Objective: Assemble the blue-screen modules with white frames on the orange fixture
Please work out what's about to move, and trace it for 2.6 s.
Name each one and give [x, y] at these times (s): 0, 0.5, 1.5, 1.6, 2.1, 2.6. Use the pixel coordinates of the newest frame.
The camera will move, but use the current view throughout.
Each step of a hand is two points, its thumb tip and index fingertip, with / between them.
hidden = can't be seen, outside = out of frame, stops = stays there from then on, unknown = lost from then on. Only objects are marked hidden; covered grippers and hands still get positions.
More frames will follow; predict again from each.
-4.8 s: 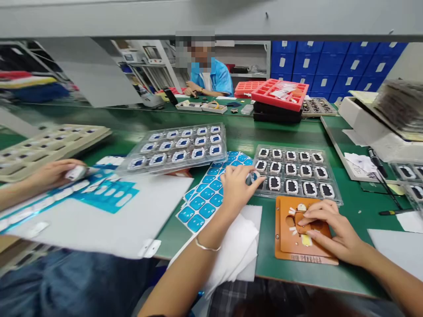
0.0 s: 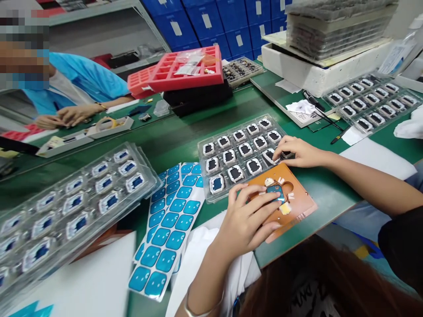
white frame: [270, 157] [281, 173] [283, 185] [280, 190] [276, 195] [276, 195]
left hand: [277, 222]/[283, 204] [278, 223]/[280, 201] [274, 208]/[274, 200] [276, 206]/[268, 194] [280, 207]/[267, 186] [282, 208]/[267, 191]
right hand: [278, 162]/[274, 162] [288, 170]/[281, 170] [293, 194]/[284, 185] [290, 200]/[282, 187] [283, 204]/[278, 192] [283, 206]/[283, 195]

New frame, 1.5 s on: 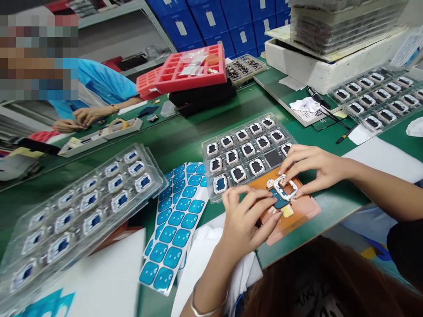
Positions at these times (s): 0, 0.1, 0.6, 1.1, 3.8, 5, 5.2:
white frame: [286, 187] [282, 191] [279, 196] [279, 195] [272, 158] stops
white frame: [288, 150] [288, 150] [288, 150] [288, 150] hidden [287, 155] [289, 169]
blue screen module: [279, 198] [279, 197] [279, 197] [278, 196] [272, 158] stops
sheet of blue screen modules: [176, 227] [176, 227] [176, 227] [176, 227] [171, 226] [168, 231] [168, 231]
left hand: [275, 210]/[276, 201] [278, 208]/[270, 195] [283, 208]/[270, 187] [284, 210]/[270, 192] [204, 204]/[190, 204] [267, 204]/[276, 202] [279, 215]/[282, 198]
right hand: [295, 196]/[286, 187] [292, 202]/[284, 189] [285, 207]/[280, 194] [285, 208]/[285, 197] unknown

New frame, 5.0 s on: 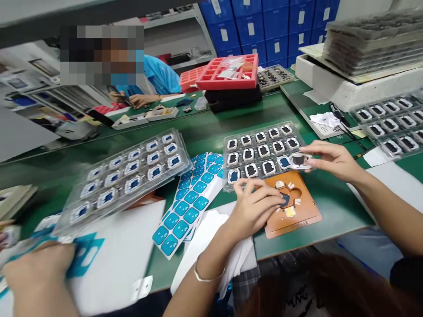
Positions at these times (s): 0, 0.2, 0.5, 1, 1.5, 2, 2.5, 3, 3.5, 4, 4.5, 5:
white frame: [299, 161] [299, 173] [293, 179] [292, 181] [289, 191] [284, 195] [284, 195] [287, 192] [299, 161] [293, 163] [272, 171] [265, 179]
blue screen module: [284, 200] [285, 198] [286, 198] [286, 199] [285, 198] [285, 196] [284, 196] [287, 192] [299, 161] [293, 163] [272, 171] [267, 179]
left hand: [273, 201]/[282, 201] [282, 213]/[288, 200] [285, 227]/[289, 202] [282, 223]/[289, 203] [283, 212]/[280, 199] [287, 210]/[278, 186] [286, 212]/[278, 190] [289, 233]/[285, 179] [232, 177]/[225, 168] [270, 191]/[262, 161] [276, 184]/[266, 162] [274, 194]/[263, 170]
right hand: [308, 162]/[298, 152] [303, 178]/[296, 172] [298, 189]/[298, 185] [301, 190]/[297, 183] [297, 200]/[295, 193] [292, 207]/[292, 198] [291, 206]/[295, 200] [294, 203]/[290, 183] [309, 159]/[302, 156] [303, 167]/[287, 157] [279, 171]/[266, 164] [276, 187]/[260, 173]

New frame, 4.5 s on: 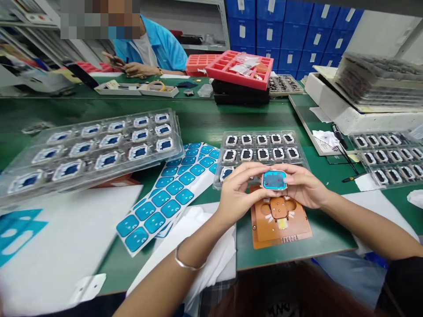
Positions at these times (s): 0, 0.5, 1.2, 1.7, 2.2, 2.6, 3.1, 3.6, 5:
white frame: [274, 180] [268, 188] [271, 192] [272, 194] [274, 195] [274, 196] [275, 197] [275, 201] [273, 206]
blue screen module: [274, 180] [270, 190] [273, 193] [275, 195] [276, 196] [276, 198] [277, 199] [277, 202] [275, 208]
left hand: [276, 194]/[271, 170] [273, 205]/[268, 178] [277, 210]/[271, 180] [279, 216]/[273, 186] [281, 217]/[273, 189] [281, 217]/[275, 188] [280, 218]/[276, 188] [279, 222]/[277, 191] [273, 233]/[271, 193]
right hand: [281, 182]/[268, 171] [276, 197]/[261, 180] [273, 187]/[261, 183] [274, 187]/[262, 184] [272, 188]/[266, 192] [271, 189]/[266, 191] [271, 191]/[264, 190] [270, 195]/[265, 192] [269, 198]/[274, 208]

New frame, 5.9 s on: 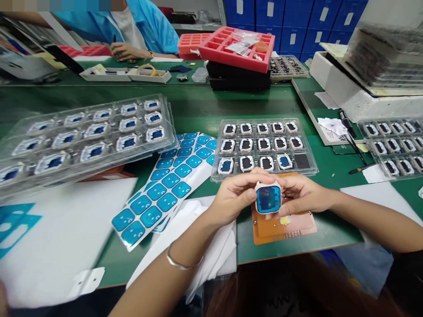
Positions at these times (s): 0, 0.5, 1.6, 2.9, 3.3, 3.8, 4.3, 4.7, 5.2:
white frame: [268, 198] [268, 193] [298, 157] [301, 160] stops
white frame: [295, 143] [295, 143] [295, 143] [296, 143] [296, 142] [294, 172] [294, 185] [292, 190] [282, 202]
blue screen module: [268, 198] [268, 192] hidden [301, 160] stops
blue screen module: hidden hidden hidden hidden [215, 153] [280, 203] [282, 203] [282, 206] [282, 203]
sheet of blue screen modules: [165, 190] [165, 190] [163, 190] [157, 192] [152, 196] [156, 192] stops
left hand: [255, 193]/[275, 186] [258, 181]/[277, 172] [208, 159]/[202, 154] [209, 160]/[198, 156] [214, 159]/[214, 150] [281, 227]/[286, 212] [284, 234]/[287, 211] [284, 221]/[282, 211] [284, 217]/[279, 188]
right hand: [279, 221]/[273, 210] [276, 219]/[270, 202] [294, 165]/[303, 163] [295, 145]/[292, 141] [294, 146]/[293, 145] [306, 169]/[302, 162] [302, 195]/[298, 188] [300, 197]/[294, 190] [292, 211]/[286, 202]

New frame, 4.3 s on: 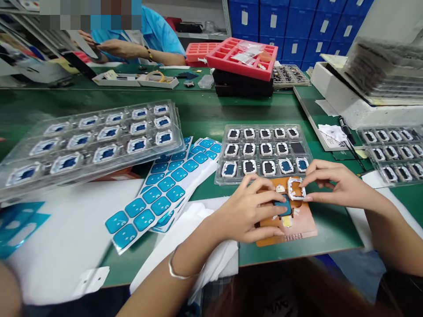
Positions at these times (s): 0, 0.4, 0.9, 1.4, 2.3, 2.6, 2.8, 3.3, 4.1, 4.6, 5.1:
white frame: [296, 188] [293, 193] [284, 204] [283, 204] [290, 208] [285, 206] [287, 206] [303, 152] [298, 151] stops
blue screen module: [284, 206] [284, 209] [284, 206] [283, 205] [290, 208] [287, 206] [289, 205] [303, 152] hidden hidden hidden
left hand: [286, 236]/[288, 214] [286, 224]/[284, 214] [286, 219]/[281, 191] [284, 218]/[281, 193] [290, 223]/[289, 192] [293, 228]/[284, 193] [293, 228]/[286, 194] [217, 156]/[218, 156] [209, 165]/[196, 155] [210, 163]/[199, 152] [208, 166]/[210, 154]
right hand: [303, 198]/[299, 192] [301, 201]/[296, 194] [293, 214]/[288, 205] [292, 214]/[286, 207] [296, 223]/[293, 196] [296, 217]/[292, 196] [296, 214]/[292, 196] [308, 153]/[307, 147] [304, 153]/[299, 151] stops

